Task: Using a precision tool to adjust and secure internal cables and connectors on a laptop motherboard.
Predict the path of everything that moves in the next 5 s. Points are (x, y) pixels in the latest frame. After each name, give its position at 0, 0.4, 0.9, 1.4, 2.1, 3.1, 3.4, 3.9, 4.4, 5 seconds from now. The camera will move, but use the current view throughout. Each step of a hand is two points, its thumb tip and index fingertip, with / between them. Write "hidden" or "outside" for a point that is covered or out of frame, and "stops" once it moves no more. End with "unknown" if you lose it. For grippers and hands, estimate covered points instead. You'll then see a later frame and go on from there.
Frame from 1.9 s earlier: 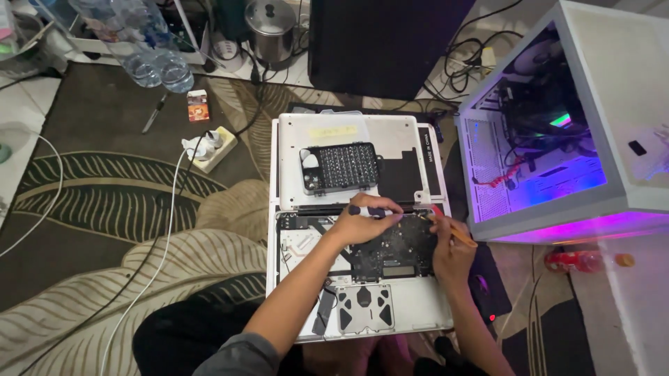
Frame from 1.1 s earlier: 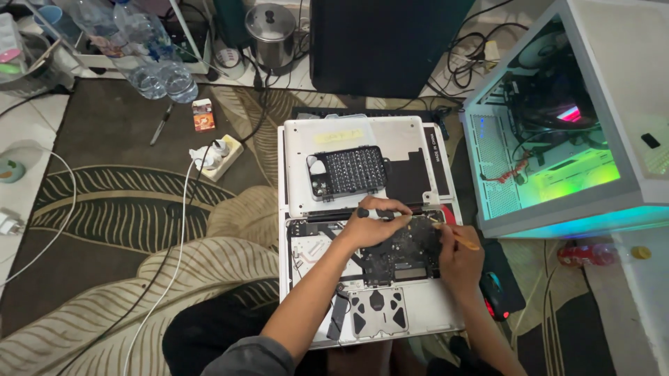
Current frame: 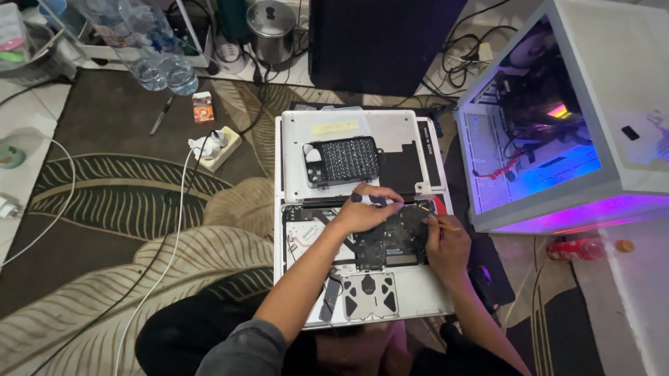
small orange-handled brush: (441, 226) (442, 224) (441, 223) (449, 225) (453, 240) (463, 254) (462, 257) (464, 245) (461, 224) (444, 213)
right hand: (430, 217)/(429, 224) (429, 216)/(427, 222) (429, 215)/(425, 222) (437, 217)/(430, 227) (444, 233)/(434, 238) (457, 245)/(446, 256) (452, 250)/(445, 262) (454, 237)/(446, 243) (455, 217)/(444, 230) (436, 203)/(425, 212)

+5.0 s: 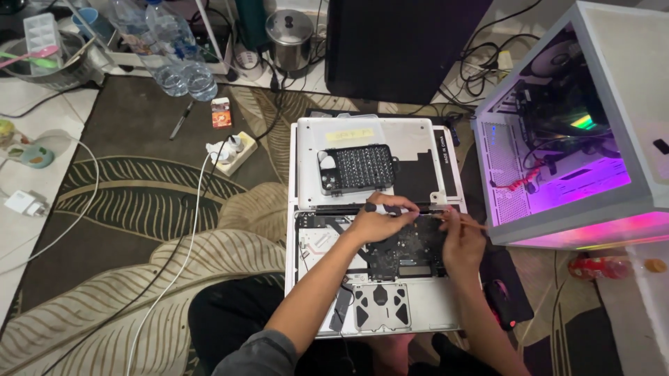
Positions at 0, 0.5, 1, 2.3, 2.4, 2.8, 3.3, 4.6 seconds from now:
right hand: (454, 212)/(442, 220) (452, 216)/(443, 224) (450, 216)/(447, 226) (455, 217)/(453, 229) (454, 218)/(452, 233) stops

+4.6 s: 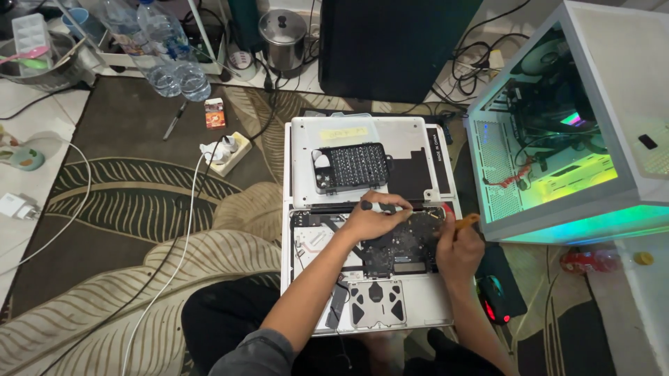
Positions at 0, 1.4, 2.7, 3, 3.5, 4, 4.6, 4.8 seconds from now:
small orange-handled brush: (458, 225) (457, 236) (466, 245) stops
right hand: (446, 215)/(443, 233) (450, 228)/(445, 237) (454, 233)/(449, 249) (453, 233)/(449, 250) (454, 232)/(448, 250) (455, 231)/(448, 246) (454, 233)/(449, 250) (454, 232)/(448, 251)

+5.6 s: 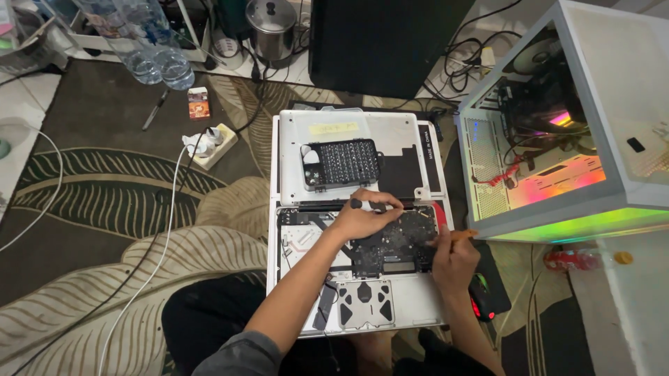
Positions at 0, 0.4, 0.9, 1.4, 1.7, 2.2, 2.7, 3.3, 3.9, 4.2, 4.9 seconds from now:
small orange-handled brush: (453, 237) (454, 237) (452, 236) (453, 237) (455, 237) (455, 239) (458, 246) (459, 254) stops
right hand: (442, 227)/(437, 245) (444, 226)/(436, 243) (443, 226)/(437, 238) (446, 225)/(437, 238) (444, 224)/(438, 243) (448, 228)/(437, 251) (447, 236)/(442, 252) (449, 245)/(440, 255) stops

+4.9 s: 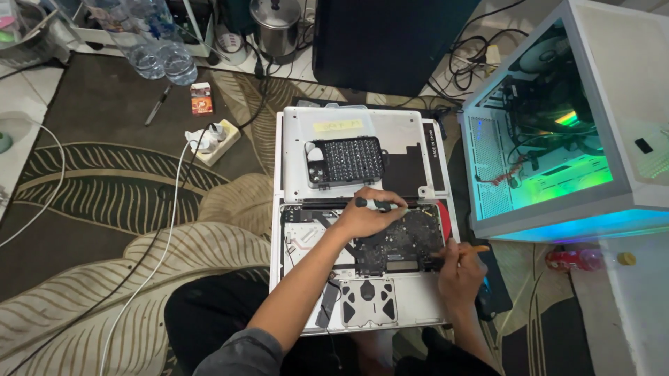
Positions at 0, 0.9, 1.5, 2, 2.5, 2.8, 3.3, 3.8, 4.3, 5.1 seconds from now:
small orange-handled brush: (461, 252) (463, 253) (461, 250) (454, 229) (464, 230) (468, 235) (464, 239) (462, 232) (453, 222) (467, 243)
right hand: (452, 243)/(445, 256) (454, 244)/(443, 253) (453, 242)/(436, 250) (447, 220)/(436, 234) (457, 219)/(446, 235) (461, 224)/(445, 238) (457, 229)/(441, 242) (453, 219)/(445, 230) (455, 213)/(440, 222) (461, 230)/(446, 244)

